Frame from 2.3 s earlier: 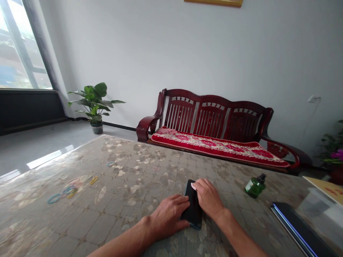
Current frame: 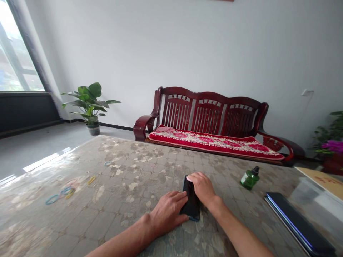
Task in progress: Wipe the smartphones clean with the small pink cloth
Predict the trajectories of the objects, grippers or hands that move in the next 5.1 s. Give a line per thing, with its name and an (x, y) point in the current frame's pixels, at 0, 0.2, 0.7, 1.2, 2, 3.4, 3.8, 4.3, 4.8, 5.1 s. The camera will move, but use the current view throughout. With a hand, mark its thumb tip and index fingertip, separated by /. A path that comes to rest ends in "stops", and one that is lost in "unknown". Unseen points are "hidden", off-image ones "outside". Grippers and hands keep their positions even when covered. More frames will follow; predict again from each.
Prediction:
smartphone with iridescent teal back: (191, 198) (191, 198) (191, 197) (192, 196) (192, 201) (190, 204) (190, 198) (186, 190) (186, 198) (189, 200)
small pink cloth: (189, 178) (189, 182) (190, 183) (191, 187) (189, 191) (189, 206) (197, 194) (193, 194) (194, 189) (196, 182)
left hand: (187, 218)/(190, 204) (187, 218)/(190, 204) (189, 217)/(190, 204) (189, 215)/(191, 204) (187, 220)/(189, 208) (181, 191)/(200, 190) (176, 195)/(187, 182) (178, 198)/(176, 189) (179, 214)/(185, 201) (184, 218)/(185, 207)
right hand: (191, 180)/(187, 181) (191, 184)/(186, 184) (193, 184)/(188, 184) (193, 190)/(188, 191) (192, 195)/(189, 196) (193, 205)/(185, 208) (200, 193)/(194, 196) (197, 195)/(192, 196) (199, 190)/(193, 193) (200, 183)/(196, 186)

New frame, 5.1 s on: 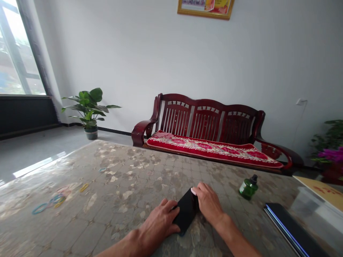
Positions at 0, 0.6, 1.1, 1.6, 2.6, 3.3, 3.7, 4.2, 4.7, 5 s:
small pink cloth: (193, 191) (191, 191) (185, 196) (182, 203) (189, 205) (184, 203) (184, 199) (187, 193) (184, 210) (185, 211)
left hand: (180, 231)/(181, 219) (187, 242)/(184, 231) (184, 239)/(182, 229) (183, 237)/(182, 228) (184, 238)/(183, 227) (183, 235)/(182, 228) (183, 235)/(182, 228) (183, 236)/(183, 226) (181, 221)/(176, 225) (178, 196)/(180, 197)
right hand: (197, 192)/(193, 196) (195, 191)/(189, 194) (188, 195)/(183, 199) (187, 202)/(181, 206) (195, 204)/(191, 211) (189, 203)/(184, 207) (189, 200)/(184, 206) (191, 195)/(186, 199) (191, 213)/(185, 217) (191, 215)/(186, 218)

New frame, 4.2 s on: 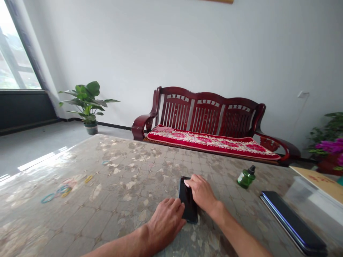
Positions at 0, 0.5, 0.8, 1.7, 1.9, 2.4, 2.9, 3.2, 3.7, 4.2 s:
smartphone with iridescent teal back: (188, 199) (186, 198) (186, 198) (184, 194) (183, 186) (182, 189) (181, 191) (180, 192) (180, 194) (183, 196)
small pink cloth: (187, 183) (185, 198) (185, 199) (191, 192) (195, 188) (191, 192) (195, 189) (186, 193) (185, 190) (195, 182)
left hand: (184, 220)/(184, 212) (182, 207)/(177, 211) (178, 186)/(180, 187) (169, 192)/(182, 180) (169, 193)/(174, 179) (173, 199)/(174, 186) (172, 204)/(174, 189) (171, 203)/(174, 191) (173, 210)/(177, 193) (179, 218)/(178, 197)
right hand: (191, 184)/(186, 188) (191, 201)/(186, 204) (191, 202)/(186, 205) (195, 191)/(189, 196) (200, 188)/(193, 190) (194, 192)/(189, 196) (197, 191)/(191, 192) (190, 194)/(185, 196) (190, 189)/(184, 191) (200, 184)/(192, 182)

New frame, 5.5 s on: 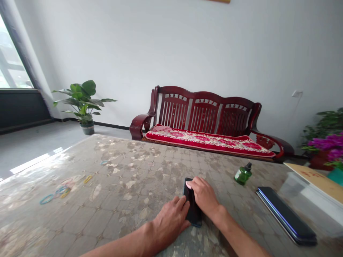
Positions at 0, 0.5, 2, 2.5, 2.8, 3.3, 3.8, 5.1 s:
smartphone with iridescent teal back: (191, 202) (192, 201) (187, 193) (186, 188) (186, 184) (182, 184) (180, 184) (184, 182)
small pink cloth: (189, 184) (188, 189) (193, 171) (199, 169) (200, 170) (187, 177) (184, 178) (198, 172)
left hand: (190, 225)/(189, 209) (190, 224)/(189, 210) (180, 217)/(185, 182) (176, 199)/(178, 184) (173, 188)/(175, 184) (174, 185)/(176, 184) (173, 184)/(174, 183) (183, 181)/(184, 180)
right hand: (192, 185)/(187, 186) (192, 188)/(186, 190) (198, 173)/(194, 171) (202, 169)/(199, 170) (204, 171)/(200, 170) (192, 179)/(185, 176) (189, 180)/(182, 175) (203, 175)/(198, 169)

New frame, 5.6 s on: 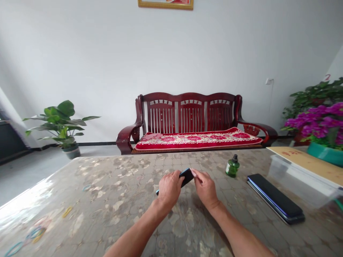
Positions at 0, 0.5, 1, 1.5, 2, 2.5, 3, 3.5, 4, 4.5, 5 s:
smartphone with iridescent teal back: (177, 181) (177, 181) (177, 182) (180, 180) (168, 193) (171, 191) (170, 190) (169, 193) (171, 191) (172, 191) (169, 190)
small pink cloth: (193, 172) (190, 171) (190, 174) (188, 175) (178, 182) (165, 191) (173, 184) (179, 177) (186, 173) (187, 175) (177, 177)
left hand: (181, 178)/(181, 181) (176, 178)/(177, 178) (175, 178)/(174, 175) (180, 178)/(178, 178) (163, 198)/(165, 198) (163, 199)/(166, 199) (162, 198)/(164, 198) (161, 197)/(163, 197) (160, 197)/(162, 196) (160, 198)/(162, 196) (164, 195)/(163, 198)
right hand: (196, 175)/(191, 169) (194, 175)/(189, 168) (187, 176)/(186, 169) (186, 177)/(182, 172) (182, 184)/(175, 180) (169, 197)/(162, 190) (178, 187)/(170, 181) (183, 181)/(175, 176) (190, 175)/(184, 170) (186, 176)/(184, 173) (182, 178)/(175, 171)

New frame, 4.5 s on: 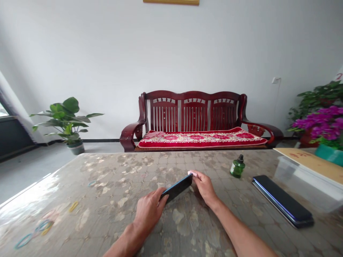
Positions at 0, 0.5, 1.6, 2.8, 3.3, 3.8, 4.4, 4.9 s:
smartphone with iridescent teal back: (176, 189) (174, 188) (171, 193) (174, 197) (173, 198) (173, 197) (171, 199) (170, 199)
small pink cloth: (191, 173) (182, 175) (182, 186) (183, 195) (180, 202) (178, 190) (173, 199) (170, 191)
left hand: (164, 195)/(166, 194) (169, 193)/(167, 196) (169, 195)/(173, 191) (165, 206)/(175, 197) (165, 208)/(174, 203) (169, 207)/(172, 210) (166, 224)/(173, 218) (168, 223)/(172, 222)
right hand: (191, 175)/(188, 171) (187, 177)/(180, 169) (184, 191)/(176, 188) (188, 197)/(182, 198) (187, 203)/(179, 205) (182, 190)/(176, 192) (179, 201)/(171, 200) (176, 194)/(168, 193)

